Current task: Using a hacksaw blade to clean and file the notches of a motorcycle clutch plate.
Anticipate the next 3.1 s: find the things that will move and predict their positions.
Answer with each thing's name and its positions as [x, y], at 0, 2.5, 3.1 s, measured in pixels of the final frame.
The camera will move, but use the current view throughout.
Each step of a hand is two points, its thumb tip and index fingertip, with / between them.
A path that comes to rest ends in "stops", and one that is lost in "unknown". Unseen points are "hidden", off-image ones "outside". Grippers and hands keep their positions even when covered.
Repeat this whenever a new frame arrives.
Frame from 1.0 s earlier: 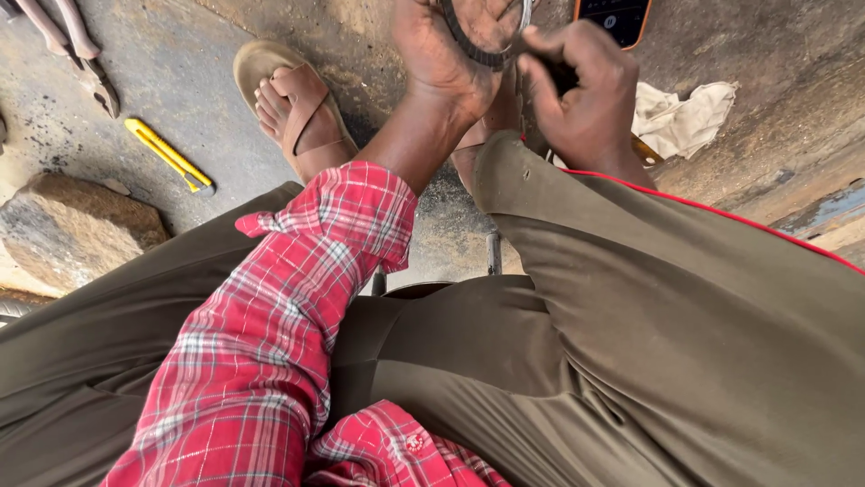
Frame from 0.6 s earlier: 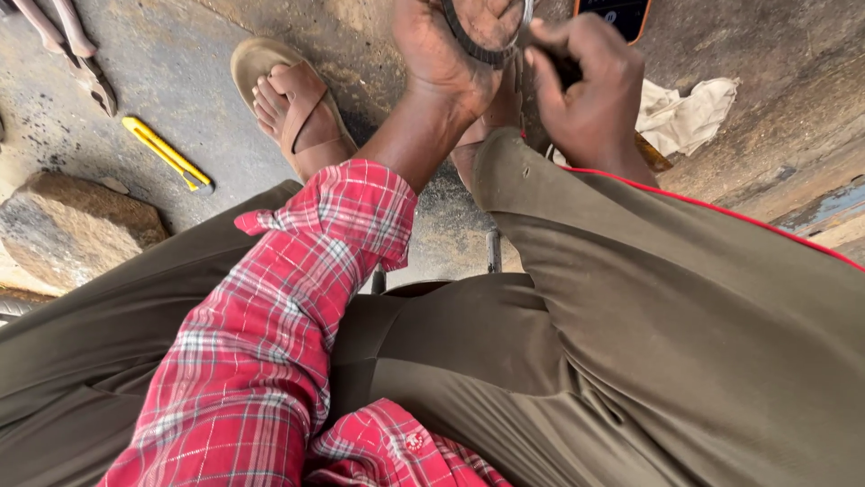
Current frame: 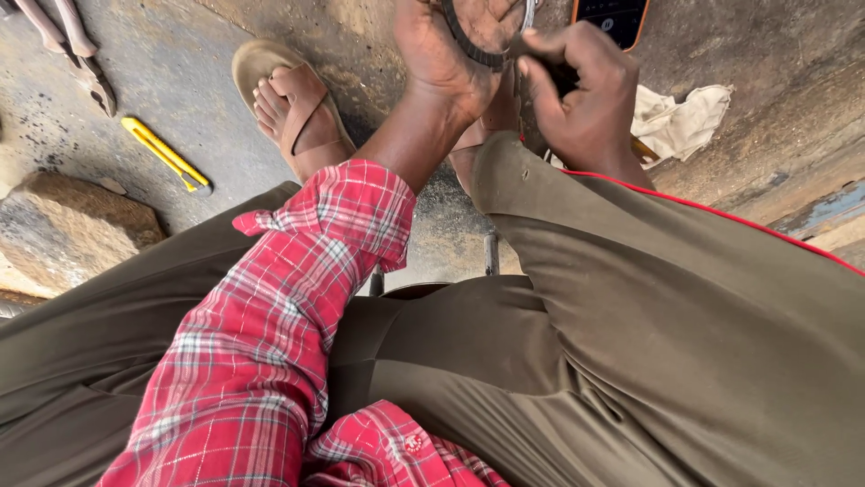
black ring-shaped clutch plate: [487, 19] hidden outside
hacksaw blade with orange end: [584, 95] [660, 113] [673, 108]
right hand: [530, 51]/[539, 39] [597, 96]/[604, 42] [622, 86]/[625, 28]

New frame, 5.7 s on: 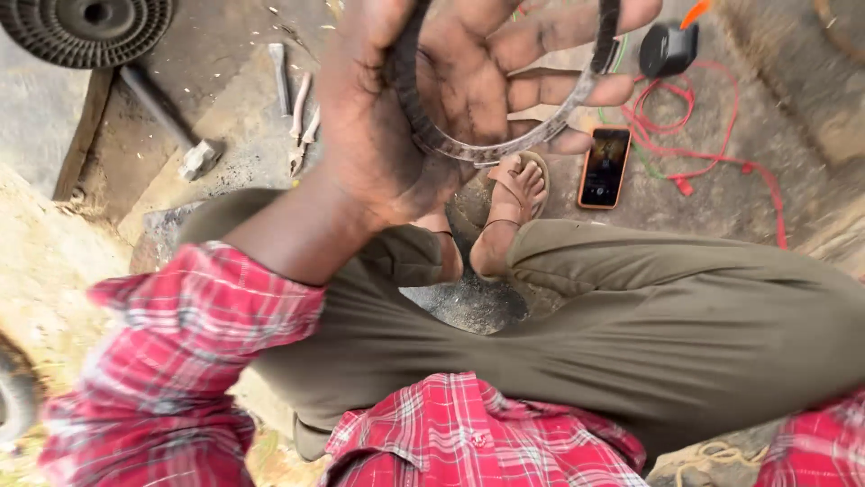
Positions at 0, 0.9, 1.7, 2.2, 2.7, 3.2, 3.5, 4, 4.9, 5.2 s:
black ring-shaped clutch plate: [506, 57] [396, 142] [406, 161] [412, 178] [413, 181] [405, 181] [400, 184] [415, 182] [406, 162] [402, 171]
hacksaw blade with orange end: hidden [536, 144] [584, 173] [551, 173] [589, 184] [616, 209] [617, 189] [598, 177] [588, 177] [568, 162]
left hand: outside [297, 146]/[417, 35] [371, 167]/[429, 77] [347, 163]/[427, 108] [343, 167]/[438, 106] [326, 209]/[428, 70] [316, 208]/[433, 78] [337, 181]/[448, 99] [366, 206]/[415, 65] [378, 203]/[422, 94]

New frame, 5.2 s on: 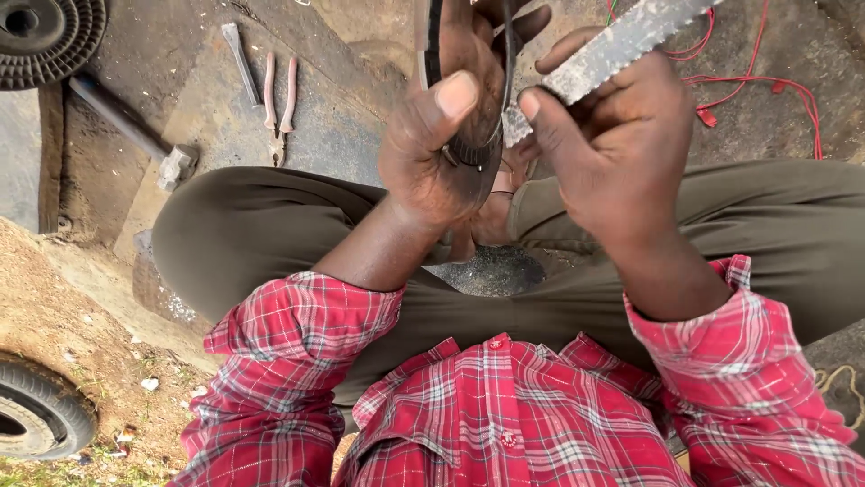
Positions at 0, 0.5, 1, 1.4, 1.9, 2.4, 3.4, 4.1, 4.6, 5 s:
black ring-shaped clutch plate: [468, 70] [473, 65] [469, 66] [478, 67] [487, 62] [488, 57] [507, 46] [504, 47] [487, 53] [502, 56]
hacksaw blade with orange end: [649, 27] [654, 24] [650, 25] [667, 58] [696, 30] [782, 5] [768, 14] [726, 30] [674, 32] [676, 53]
left hand: [447, 97]/outside [437, 99]/outside [424, 94]/outside [416, 68]/outside [405, 26]/[520, 5] outside outside outside outside [426, 21]/outside
right hand: [522, 114]/[546, 84] [524, 112]/[545, 87] [520, 106]/[544, 77] [533, 95]/[560, 65] [584, 59]/[600, 46] [684, 44]/[697, 32] [695, 44]/[700, 42] [590, 76]/[614, 57] [546, 83]/[555, 69] [556, 81]/[567, 67]

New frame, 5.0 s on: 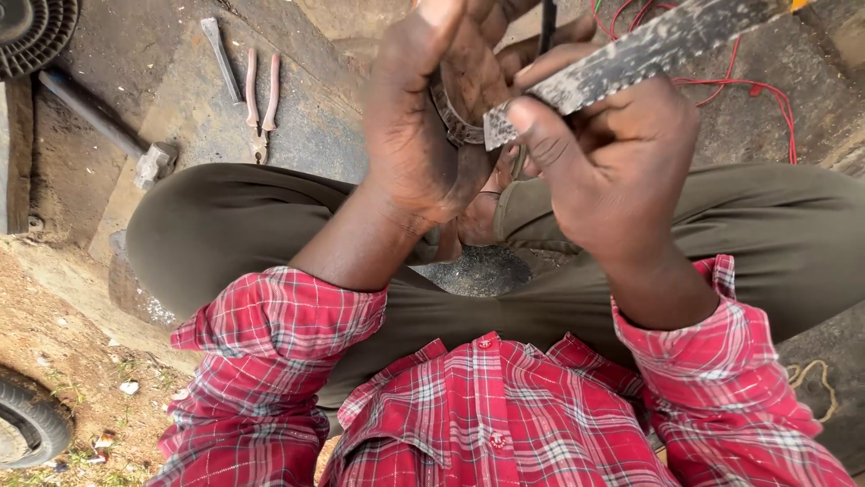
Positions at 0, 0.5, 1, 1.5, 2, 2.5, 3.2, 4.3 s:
black ring-shaped clutch plate: [487, 54] [469, 48] [457, 43] [447, 39] [440, 37] [450, 39] [497, 53] [455, 70]
hacksaw blade with orange end: [662, 51] [701, 69] [694, 99] [706, 160] [695, 200] [705, 149] [674, 78] [668, 68]
left hand: [408, 17]/outside outside [348, 1]/outside [335, 5]/outside [322, 6]/outside [333, 7]/outside [447, 101]/outside [378, 77]/outside
right hand: [541, 80]/[553, 66] [554, 78]/[569, 65] [548, 86]/[565, 77] [544, 106]/[588, 98] [532, 120]/[588, 114] [565, 118]/[616, 112] [534, 114]/[542, 102] [505, 133]/[513, 112]

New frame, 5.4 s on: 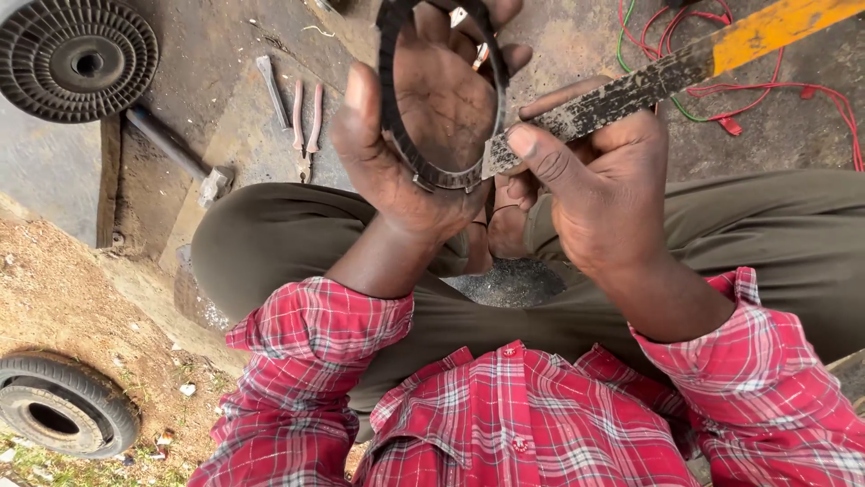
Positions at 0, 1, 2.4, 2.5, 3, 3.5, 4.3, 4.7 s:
black ring-shaped clutch plate: [442, 91] [482, 60] [506, 59] [511, 55] [514, 66] [498, 64] [483, 66] [496, 77]
hacksaw blade with orange end: [676, 74] [730, 64] [516, 187] [527, 198] [535, 213] [535, 211] [524, 221] [535, 215]
left hand: [344, 93]/[432, 10] [376, 20]/outside [433, 6]/outside [438, 3]/outside outside [409, 10]/outside [395, 30]/outside [399, 32]/outside
right hand: [522, 134]/[533, 118] [632, 76]/[620, 51] [479, 192]/[466, 135] [480, 172]/[464, 117] [482, 178]/[463, 124] [480, 175]/[464, 119] [474, 180]/[459, 122] [480, 178]/[467, 118]

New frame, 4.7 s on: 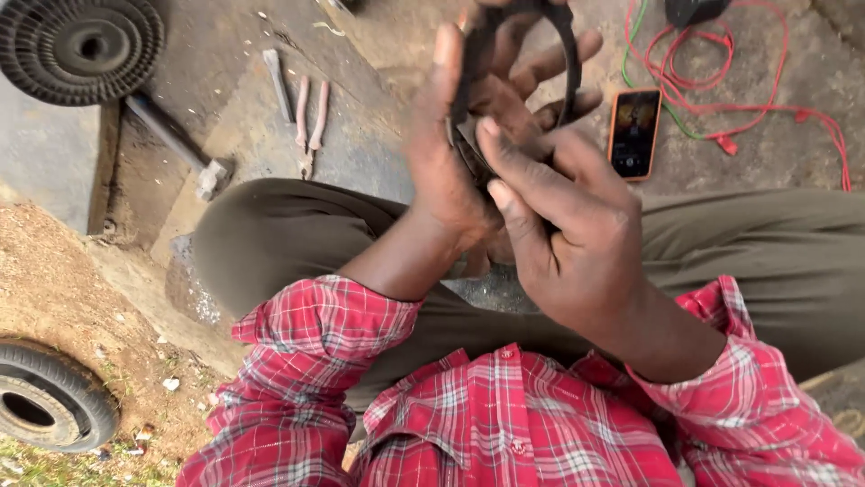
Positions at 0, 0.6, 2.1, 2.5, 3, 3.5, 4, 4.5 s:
black ring-shaped clutch plate: [514, 92] [514, 94] [506, 80] [492, 80] [450, 78] [518, 74] [512, 78] [495, 78]
hacksaw blade with orange end: [547, 227] [536, 222] [543, 218] [585, 217] [563, 241] [562, 234] [553, 223] [546, 235]
left hand: [423, 43]/[507, 9] [443, 41]/[523, 13] [413, 13]/outside [400, 10]/outside [350, 31]/outside [418, 34]/outside [426, 49]/[502, 4] [421, 58]/[491, 17]
right hand: [495, 188]/[488, 131] [487, 183]/[476, 125] [506, 191]/[479, 134] [532, 200]/[486, 155] [503, 209]/[477, 168] [509, 194]/[492, 147] [505, 185]/[487, 137] [502, 189]/[481, 143]

